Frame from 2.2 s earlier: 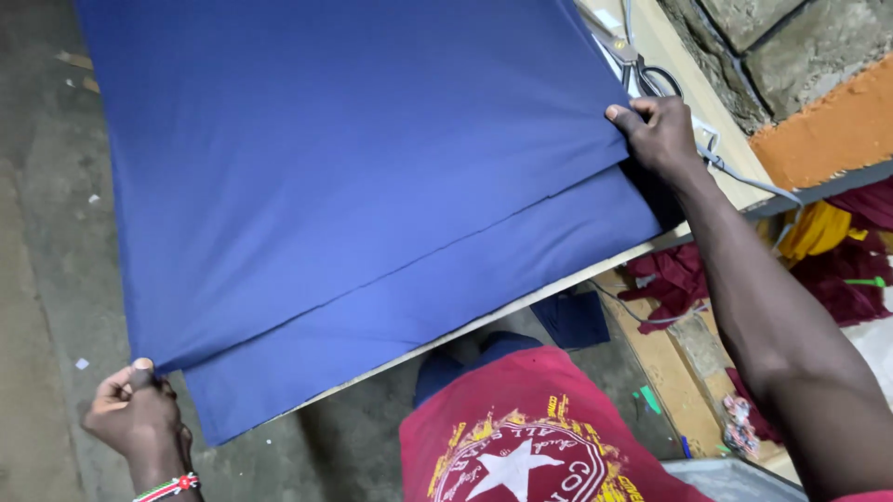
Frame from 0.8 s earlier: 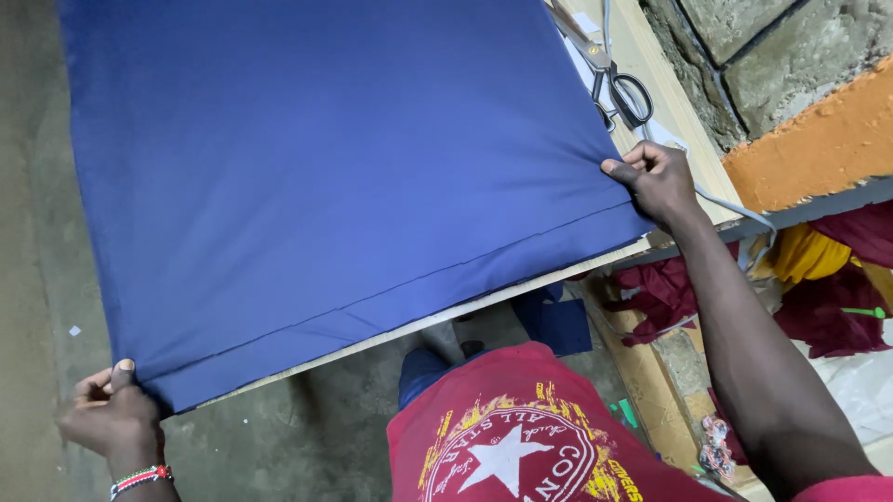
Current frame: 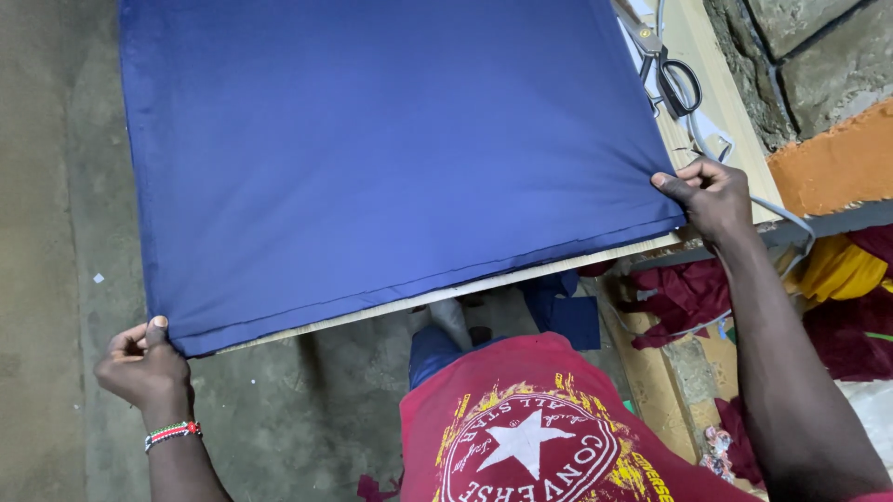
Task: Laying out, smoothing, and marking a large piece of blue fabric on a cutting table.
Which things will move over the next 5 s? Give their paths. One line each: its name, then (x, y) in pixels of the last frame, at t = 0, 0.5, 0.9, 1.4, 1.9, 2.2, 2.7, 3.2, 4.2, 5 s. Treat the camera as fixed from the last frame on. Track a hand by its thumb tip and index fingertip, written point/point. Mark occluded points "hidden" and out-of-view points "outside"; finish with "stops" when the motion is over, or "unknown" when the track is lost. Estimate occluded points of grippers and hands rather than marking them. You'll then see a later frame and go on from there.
large blue fabric sheet: (391, 146) (384, 153) (381, 159) (408, 166) (415, 166) (404, 166) (385, 169) (382, 149) (408, 162) (408, 162)
left hand: (156, 320)/(155, 325) (158, 327)/(154, 333) (155, 332)/(154, 341) (161, 334)/(160, 339) (161, 335)/(164, 339) (161, 312)/(122, 300) (446, 184)/(382, 140) (451, 192)/(390, 146) (454, 198)/(392, 152) (367, 196)/(321, 165)
right hand: (655, 178)/(676, 185) (661, 188)/(679, 196) (660, 193)/(678, 203) (661, 191)/(681, 202) (663, 193)/(682, 203) (663, 197)/(685, 206) (660, 202)/(681, 209) (662, 224)/(684, 228) (502, 183)/(496, 119) (430, 249)/(422, 187)

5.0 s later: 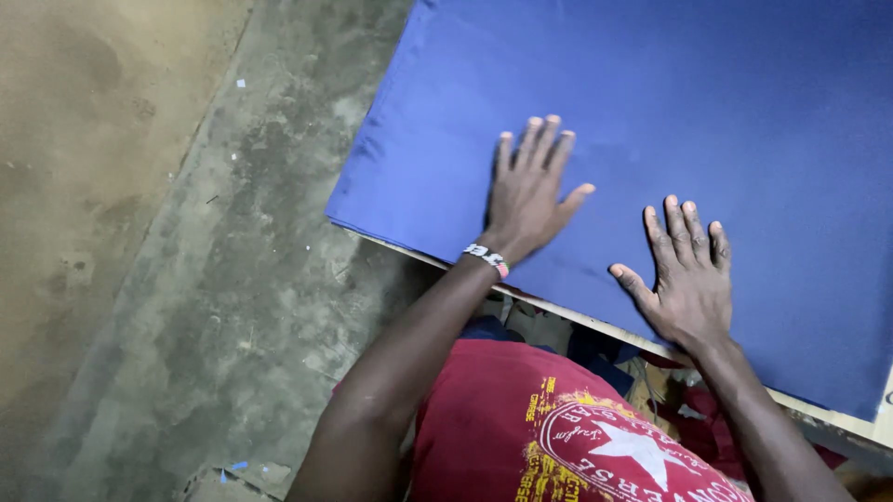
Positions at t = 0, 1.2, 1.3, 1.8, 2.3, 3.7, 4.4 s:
large blue fabric sheet: (635, 167) (643, 173) (644, 165) (643, 149) (667, 119) (735, 124) (727, 116)
left hand: (591, 185)/(568, 130) (642, 198)/(619, 137) (646, 196)/(626, 133) (653, 195)/(634, 133) (644, 195)/(635, 137) outside/(868, 328) outside/(862, 354)
right hand: (618, 269)/(649, 210) (616, 265)/(647, 208) (618, 264)/(648, 209) (750, 281)/(807, 238) (809, 302)/(890, 281) (853, 371)/(872, 366) (824, 376)/(854, 374)

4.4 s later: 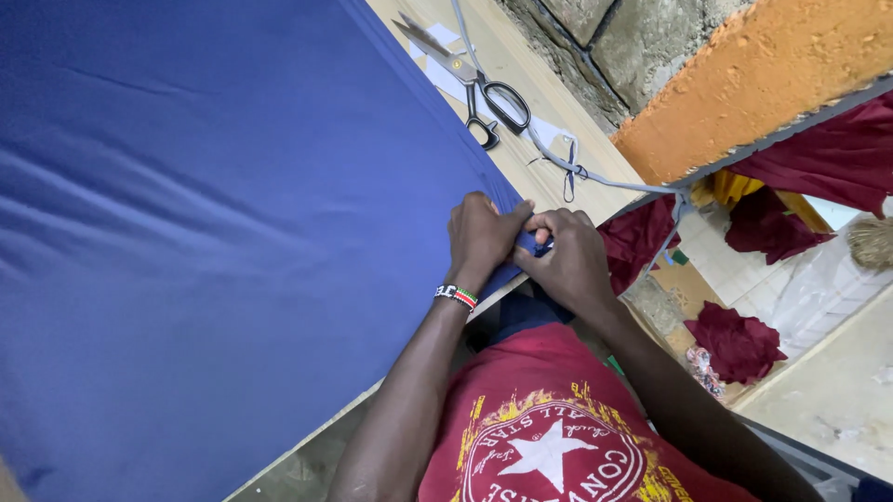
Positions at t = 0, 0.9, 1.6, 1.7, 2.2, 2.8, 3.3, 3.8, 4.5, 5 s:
large blue fabric sheet: (230, 223) (304, 217) (289, 238) (290, 238) (287, 240) (286, 248) (277, 260) (278, 265) stops
left hand: (521, 200)/(502, 229) (523, 211)/(524, 164) (518, 209)/(527, 205) (524, 203)/(528, 205) (519, 210)/(523, 201) (516, 210)/(526, 202) (518, 209)/(525, 204) stops
right hand: (516, 253)/(528, 229) (554, 240)/(557, 232) (559, 239)/(563, 233) (554, 243)/(562, 235) (547, 246)/(551, 241) (558, 240)/(561, 236) (550, 245)/(545, 242) (552, 248)/(548, 244) (555, 248)/(558, 247) (555, 247)/(557, 241)

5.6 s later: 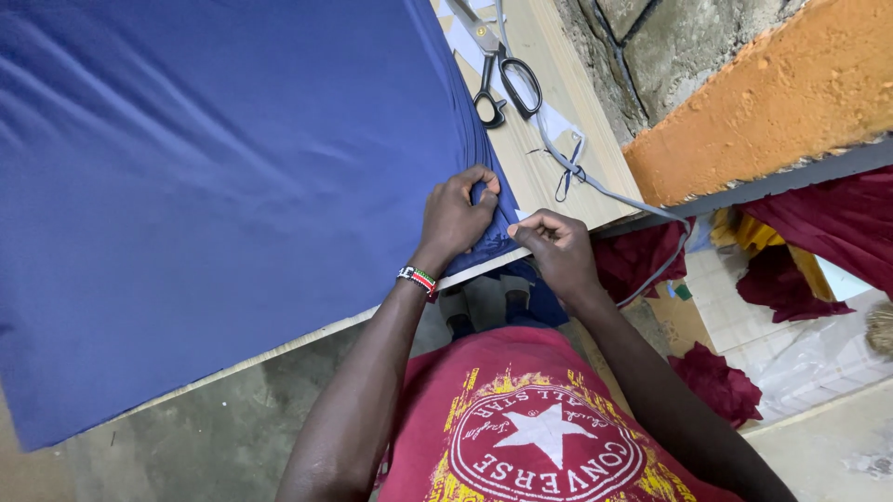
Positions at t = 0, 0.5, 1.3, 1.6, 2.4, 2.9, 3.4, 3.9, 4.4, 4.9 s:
left hand: (488, 192)/(499, 188) (489, 195)/(502, 162) (484, 193)/(499, 154) (482, 192)/(497, 150) (481, 192)/(495, 152) (481, 192)/(494, 152) (487, 197)/(495, 155) (495, 207)/(494, 150) (490, 217)/(497, 156) (488, 210)/(495, 155)
right hand: (514, 229)/(510, 230) (526, 231)/(526, 232) (516, 232)/(515, 230) (521, 230)/(526, 227) (523, 234)/(522, 233) (499, 233)/(503, 228) (505, 228)/(500, 230) (508, 230)/(501, 230) (524, 230)/(521, 230) (495, 238)/(498, 235)

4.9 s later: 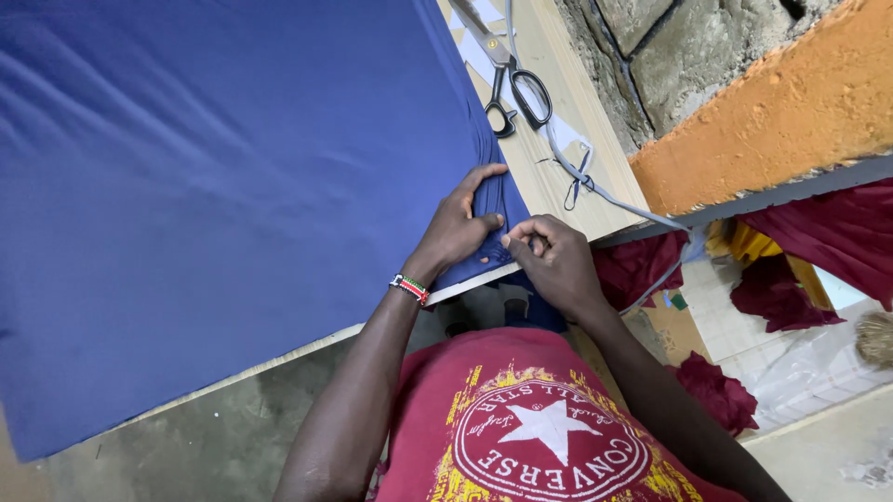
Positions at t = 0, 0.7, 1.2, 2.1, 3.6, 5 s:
large blue fabric sheet: (240, 191) (235, 190) (236, 191) (235, 189) (230, 185) (196, 115)
left hand: (503, 216)/(510, 162) (498, 215)/(512, 188) (491, 212)/(512, 190) (487, 207)/(503, 157) (486, 209)/(502, 158) (480, 211)/(508, 196)
right hand: (509, 244)/(512, 241) (503, 240)/(511, 234) (511, 240)/(507, 241) (508, 243)/(507, 242) (502, 243)/(513, 237) (495, 7)/outside

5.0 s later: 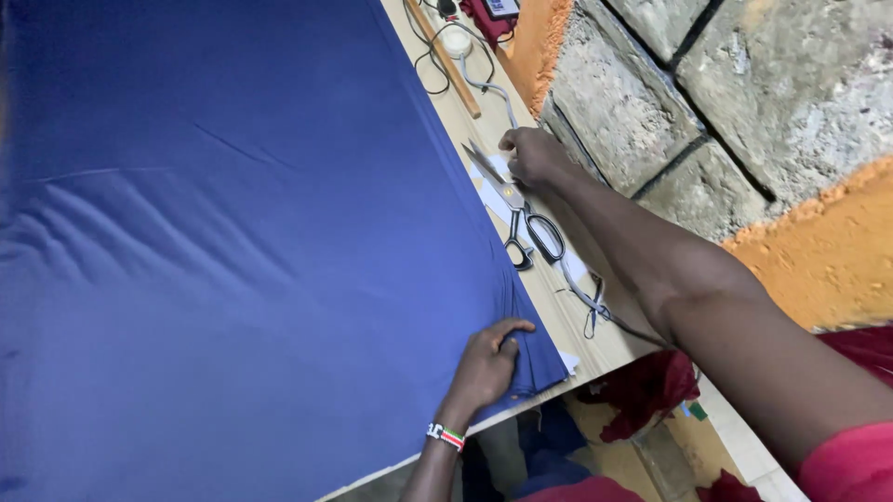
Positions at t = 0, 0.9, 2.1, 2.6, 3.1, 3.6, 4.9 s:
large blue fabric sheet: (251, 251) (268, 311) (257, 302) (281, 333) stops
small white paper piece: (500, 165) (503, 137) (562, 354) (563, 345) (563, 345) hidden hidden
left hand: (513, 345)/(538, 331) (507, 319)/(531, 321) (520, 343)/(520, 308) (550, 411)/(537, 424) outside outside outside
right hand: (515, 166)/(509, 154) (531, 138)/(543, 139) (561, 344)/(561, 334) (450, 367)/(445, 330) (480, 367)/(481, 314) (275, 421)/(278, 404) outside

